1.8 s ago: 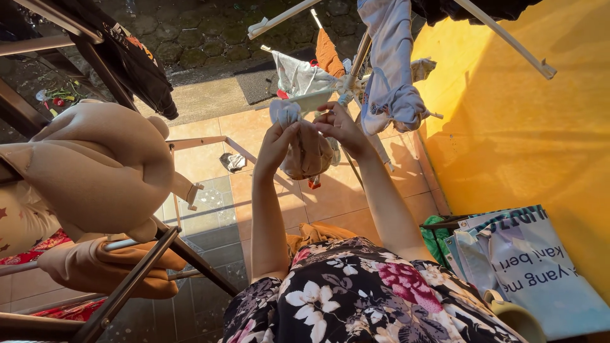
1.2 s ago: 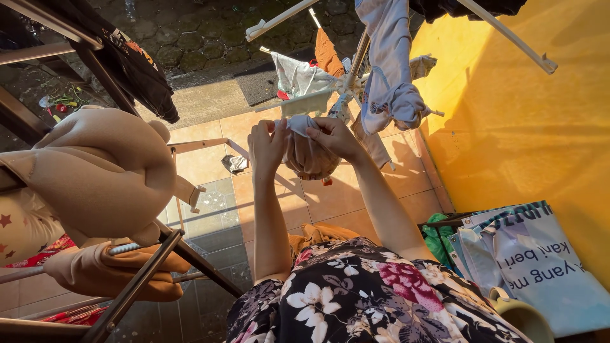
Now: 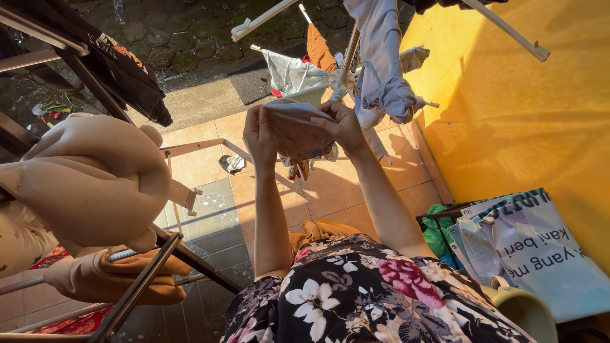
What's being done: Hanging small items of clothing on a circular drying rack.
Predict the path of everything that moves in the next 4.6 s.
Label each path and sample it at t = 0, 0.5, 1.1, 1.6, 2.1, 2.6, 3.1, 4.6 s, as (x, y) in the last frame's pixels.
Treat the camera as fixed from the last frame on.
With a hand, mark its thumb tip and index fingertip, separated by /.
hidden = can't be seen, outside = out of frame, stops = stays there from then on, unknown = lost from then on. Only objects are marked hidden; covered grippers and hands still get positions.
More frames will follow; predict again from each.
small light grey pants with red cuffs: (300, 131) (303, 134) (312, 138) (312, 125) (294, 127) (302, 133) (287, 135) (286, 136)
left hand: (262, 110)/(268, 109) (266, 113)/(270, 108) (292, 112)/(291, 118) (289, 119)/(289, 117) (269, 112)/(280, 100) (280, 125)/(275, 101) (262, 118)/(257, 108) (268, 113)/(278, 118)
right hand: (315, 118)/(316, 114) (326, 107)/(315, 108) (314, 109)/(311, 107) (339, 90)/(336, 96) (295, 121)/(303, 115) (330, 88)/(327, 94) (290, 126)/(322, 103) (293, 130)/(298, 124)

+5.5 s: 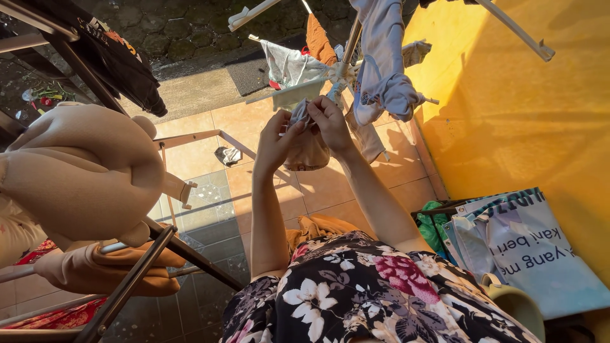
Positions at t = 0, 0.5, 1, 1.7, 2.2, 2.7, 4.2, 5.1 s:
small light grey pants with red cuffs: (306, 141) (302, 147) (288, 142) (276, 142) (287, 152) (297, 156) (294, 134) (292, 141)
left hand: (303, 123)/(295, 123) (278, 113)/(284, 117) (266, 109)/(276, 119) (240, 111)/(250, 118) (262, 110)/(271, 118) (302, 122)/(282, 118) (270, 106)/(276, 114) (265, 103)/(282, 103)
right hand: (310, 104)/(308, 110) (308, 106)/(308, 114) (294, 121)/(300, 120) (302, 128)/(304, 122) (283, 140)/(281, 126) (299, 108)/(303, 117) (307, 105)/(301, 109) (305, 105)/(305, 107)

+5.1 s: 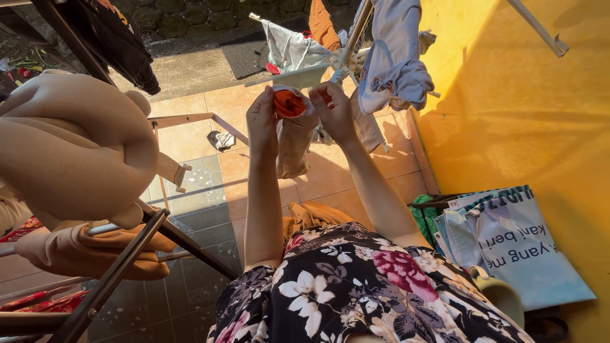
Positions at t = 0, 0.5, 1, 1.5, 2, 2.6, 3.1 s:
small light grey pants with red cuffs: (295, 131) (294, 125) (296, 112) (284, 119) (305, 94) (303, 88) (302, 75)
left hand: (269, 90)/(286, 92) (270, 87)/(285, 90) (298, 117)/(281, 88) (278, 105)/(285, 101) (286, 116)/(286, 96) (268, 104)/(272, 77) (250, 99)/(237, 72)
right hand: (310, 95)/(310, 98) (315, 92)/(318, 91) (317, 81)/(310, 67) (294, 127)/(303, 83) (322, 71)/(328, 55) (336, 73)/(331, 61) (349, 43)/(359, 46)

